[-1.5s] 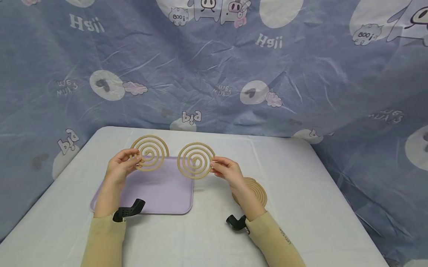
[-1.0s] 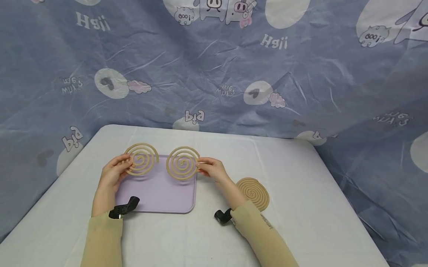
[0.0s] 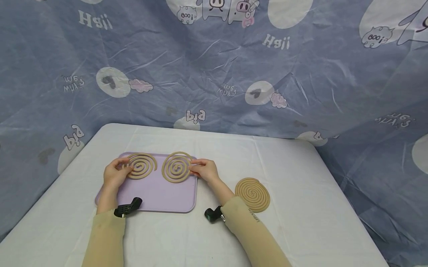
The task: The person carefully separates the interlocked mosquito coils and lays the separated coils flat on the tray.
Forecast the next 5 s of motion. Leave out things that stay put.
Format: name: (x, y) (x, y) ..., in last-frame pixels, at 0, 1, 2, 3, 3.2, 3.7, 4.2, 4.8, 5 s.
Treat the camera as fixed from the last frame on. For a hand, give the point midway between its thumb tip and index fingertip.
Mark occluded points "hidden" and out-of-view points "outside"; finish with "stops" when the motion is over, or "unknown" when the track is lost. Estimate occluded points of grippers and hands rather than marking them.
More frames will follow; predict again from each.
tan spiral mosquito coil: (252, 195) (252, 195) (252, 195) (253, 193) (248, 190) (228, 182) (218, 168) (221, 166) (222, 164)
tan spiral mosquito coil: (252, 195) (252, 195) (252, 195) (253, 193) (248, 190) (228, 182) (218, 168) (221, 166) (222, 164)
left hand: (134, 163) (146, 150) (235, 182) (243, 190) (241, 190) (222, 173) (209, 158) (221, 162) (225, 161)
right hand: (194, 166) (215, 167) (253, 173) (257, 174) (254, 170) (242, 164) (238, 160) (233, 161) (230, 163)

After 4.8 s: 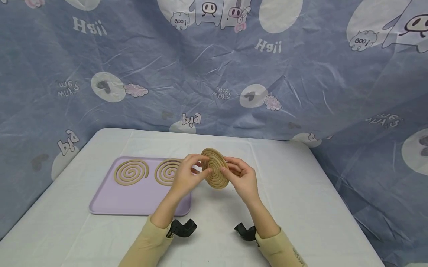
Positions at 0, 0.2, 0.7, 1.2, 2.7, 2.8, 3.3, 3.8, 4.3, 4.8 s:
left hand: (216, 164) (220, 163) (222, 162) (227, 164) (225, 169) (225, 169) (225, 169) (225, 168) (225, 168) (224, 172)

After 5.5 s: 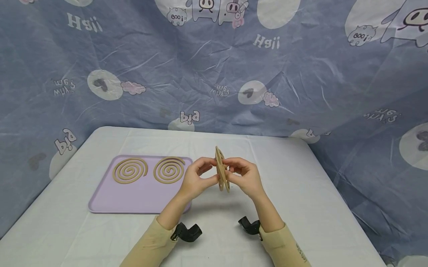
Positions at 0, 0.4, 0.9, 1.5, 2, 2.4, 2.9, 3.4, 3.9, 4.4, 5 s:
tan spiral mosquito coil: (221, 169) (220, 170) (219, 170) (213, 174) (209, 178) (203, 181) (199, 181) (199, 181) (202, 185) (202, 178) (204, 166)
tan spiral mosquito coil: (223, 169) (222, 170) (222, 170) (225, 172) (228, 178) (228, 181) (226, 183) (227, 183) (229, 185) (226, 180) (225, 168)
left hand: (223, 171) (223, 172) (222, 171) (218, 167) (217, 171) (210, 170) (204, 167) (204, 167) (206, 175) (205, 165) (202, 159)
right hand: (229, 168) (228, 168) (228, 168) (230, 164) (231, 167) (231, 171) (229, 175) (230, 176) (233, 176) (235, 166) (237, 159)

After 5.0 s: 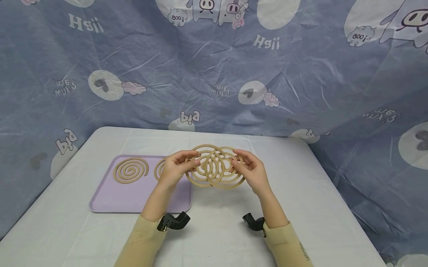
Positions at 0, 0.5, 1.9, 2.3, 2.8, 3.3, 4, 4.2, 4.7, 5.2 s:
tan spiral mosquito coil: (205, 165) (200, 178) (202, 164) (201, 157) (200, 161) (201, 156) (202, 162) (203, 159) (205, 151) (205, 171)
tan spiral mosquito coil: (225, 168) (221, 186) (228, 170) (228, 156) (228, 169) (229, 156) (229, 174) (228, 171) (229, 158) (229, 182)
left hand: (203, 158) (201, 167) (198, 161) (195, 157) (195, 157) (196, 157) (196, 159) (196, 158) (199, 153) (198, 167)
right hand: (238, 158) (236, 170) (244, 160) (248, 152) (243, 162) (246, 154) (241, 167) (241, 164) (243, 155) (240, 172)

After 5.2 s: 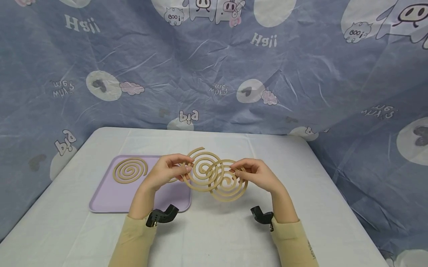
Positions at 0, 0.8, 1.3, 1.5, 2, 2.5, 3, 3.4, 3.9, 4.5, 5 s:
tan spiral mosquito coil: (203, 170) (195, 148) (190, 143) (189, 143) (191, 145) (196, 150) (197, 151) (198, 152) (199, 154) (199, 154) (190, 156)
tan spiral mosquito coil: (227, 180) (231, 158) (231, 161) (230, 160) (236, 178) (230, 172) (225, 158) (224, 159) (223, 167) (216, 163) (208, 177)
left hand: (196, 166) (187, 150) (182, 146) (181, 146) (183, 148) (187, 151) (188, 152) (190, 153) (192, 154) (191, 154) (181, 155)
right hand: (239, 171) (249, 154) (252, 150) (250, 151) (247, 156) (246, 155) (243, 157) (240, 160) (235, 164) (231, 168) (229, 169)

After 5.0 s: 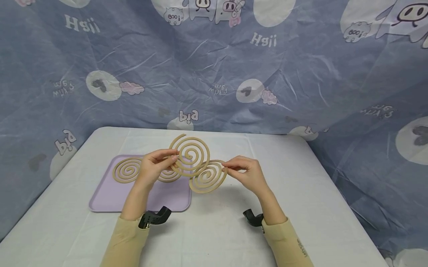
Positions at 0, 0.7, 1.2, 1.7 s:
tan spiral mosquito coil: (190, 156) (158, 164) (134, 173) hidden
tan spiral mosquito coil: (208, 177) (190, 176) (175, 177) hidden
left hand: (181, 155) (148, 163) (127, 172) unknown
right hand: (229, 168) (213, 170) (197, 171) unknown

